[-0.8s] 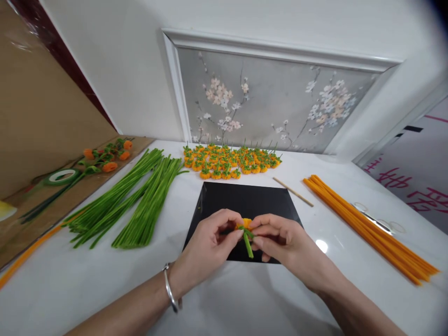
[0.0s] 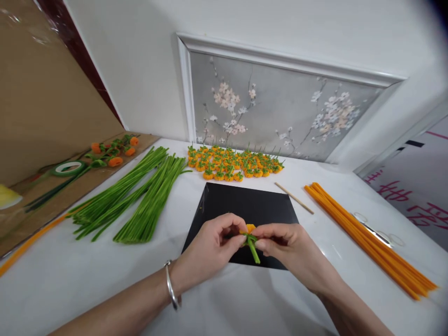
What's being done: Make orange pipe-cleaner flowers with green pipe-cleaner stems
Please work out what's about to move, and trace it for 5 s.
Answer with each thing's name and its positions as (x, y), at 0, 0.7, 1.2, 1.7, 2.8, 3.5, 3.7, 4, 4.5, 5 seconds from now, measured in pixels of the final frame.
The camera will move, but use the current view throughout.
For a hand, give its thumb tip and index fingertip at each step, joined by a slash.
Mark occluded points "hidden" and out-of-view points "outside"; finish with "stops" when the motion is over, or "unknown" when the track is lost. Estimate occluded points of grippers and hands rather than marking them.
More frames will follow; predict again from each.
orange pipe-cleaner flower with green stem: (250, 235) (249, 238) (248, 244) (248, 235) (251, 237) (251, 248) (252, 244) (251, 239) (253, 251) (250, 231)
left hand: (246, 239)/(248, 237) (252, 235)/(248, 237) (252, 237)/(251, 241) (246, 231)/(247, 236) (242, 235)/(256, 234) (250, 236)/(251, 244) (249, 235)/(252, 244) (246, 232)/(250, 238) (257, 238)/(254, 247) (249, 228)/(249, 224)
right hand: (254, 243)/(247, 240) (259, 232)/(252, 236) (260, 235)/(250, 239) (263, 233)/(256, 237) (259, 234)/(253, 242) (263, 239)/(251, 245) (262, 233)/(259, 240) (260, 233)/(258, 239) (270, 241)/(254, 251) (258, 240)/(255, 228)

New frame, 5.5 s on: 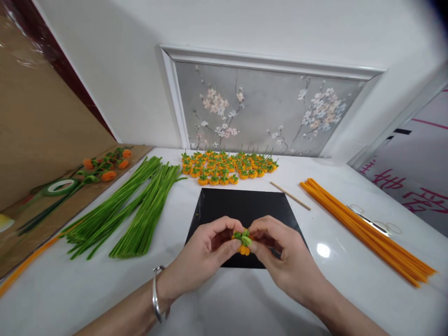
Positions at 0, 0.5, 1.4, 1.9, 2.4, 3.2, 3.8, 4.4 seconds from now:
orange pipe-cleaner flower with green stem: (243, 242) (239, 233) (240, 235) (242, 237) (241, 240) (241, 232) (240, 239) (245, 241)
left hand: (247, 243)/(247, 239) (242, 237)/(244, 222) (242, 238)/(244, 217) (240, 238)/(247, 220) (237, 227)/(249, 224) (243, 246)/(245, 214) (248, 250)/(253, 228) (247, 253)/(242, 238)
right hand: (252, 242)/(249, 242) (250, 243)/(246, 221) (252, 242)/(246, 227) (254, 239)/(247, 237) (250, 237)/(251, 234) (245, 244)/(247, 260) (260, 242)/(246, 242) (267, 241)/(252, 247)

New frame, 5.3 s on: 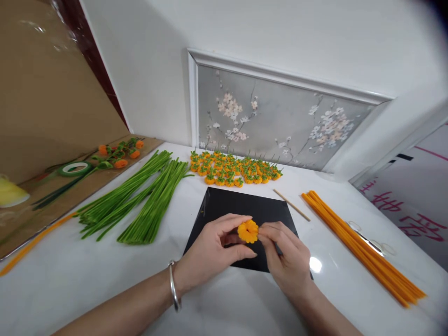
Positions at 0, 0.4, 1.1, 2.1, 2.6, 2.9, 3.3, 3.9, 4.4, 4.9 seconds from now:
orange pipe-cleaner flower with green stem: (248, 231) (242, 231) (263, 206) (258, 211) (255, 213) (253, 215) (254, 221) (251, 207) (256, 213) (254, 212)
left hand: (255, 252)/(257, 221) (246, 237)/(251, 228) (263, 214)/(266, 196) (259, 217)/(260, 205) (258, 220)/(264, 207) (257, 223)/(264, 213) (259, 224)/(267, 218) (257, 219)/(255, 201) (254, 207)/(257, 206) (259, 220)/(258, 206)
right hand: (266, 235)/(257, 238) (260, 238)/(251, 240) (271, 214)/(270, 202) (264, 213)/(261, 206) (261, 215)/(261, 203) (261, 215)/(259, 203) (260, 214)/(258, 206) (267, 207)/(259, 206) (264, 208)/(257, 209) (262, 213)/(258, 211)

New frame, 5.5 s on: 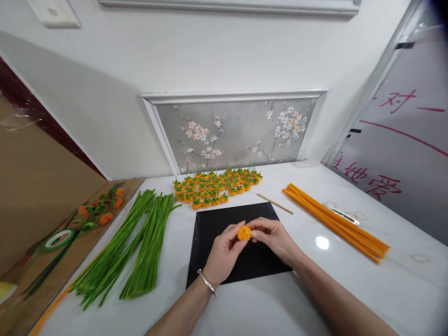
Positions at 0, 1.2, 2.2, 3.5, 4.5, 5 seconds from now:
orange pipe-cleaner flower with green stem: (244, 233) (242, 233) (236, 224) (244, 233) (246, 241) (248, 242)
left hand: (246, 240)/(249, 222) (245, 239)/(245, 222) (239, 232)/(235, 218) (245, 232)/(240, 224) (249, 245)/(253, 230) (250, 246)/(256, 236)
right hand: (250, 234)/(247, 229) (246, 232)/(245, 229) (246, 235)/(244, 231) (250, 233)/(249, 234) (254, 236)/(245, 243) (254, 238)/(251, 246)

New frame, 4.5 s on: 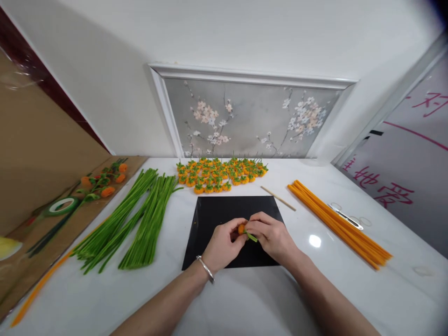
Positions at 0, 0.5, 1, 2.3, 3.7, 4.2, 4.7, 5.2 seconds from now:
orange pipe-cleaner flower with green stem: (244, 231) (246, 231) (243, 222) (242, 225) (242, 223) (245, 229) (247, 228) (248, 219)
left hand: (248, 234)/(253, 220) (248, 235)/(255, 226) (241, 216)/(243, 215) (243, 217)/(243, 215) (248, 231)/(248, 218) (245, 229)/(251, 221) (248, 223)/(251, 225) (239, 214)/(245, 214)
right hand: (253, 226)/(243, 232) (253, 228)/(249, 235) (253, 221)/(253, 226) (262, 216)/(259, 220) (248, 227)/(247, 229) (248, 229)/(249, 231) (258, 220)/(251, 210) (253, 222)/(253, 230)

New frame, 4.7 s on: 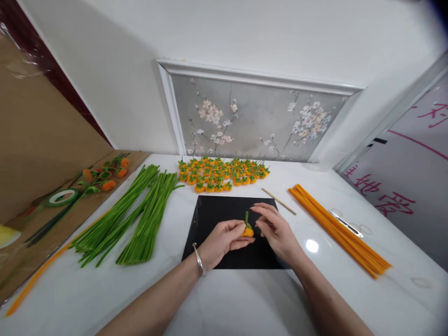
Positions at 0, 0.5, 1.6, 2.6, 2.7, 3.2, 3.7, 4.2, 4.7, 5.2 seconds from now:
orange pipe-cleaner flower with green stem: (247, 230) (248, 220) (244, 228) (246, 225) (246, 225) (247, 223) (248, 224) (245, 221) (242, 225) (247, 223)
left hand: (248, 224)/(252, 227) (240, 215)/(245, 215) (249, 233)/(246, 227) (248, 233)/(251, 220) (249, 234)/(251, 221) (249, 233)/(249, 217) (252, 233)/(250, 219) (248, 228)/(242, 216) (246, 224)/(247, 221) (246, 233)/(244, 211)
right hand: (259, 222)/(251, 212) (253, 224)/(253, 232) (253, 228)/(249, 234) (250, 232)/(249, 224) (248, 231)/(249, 224) (252, 225)/(248, 217) (251, 228)/(248, 221) (249, 223)/(245, 229) (248, 231)/(251, 241) (255, 226)/(257, 236)

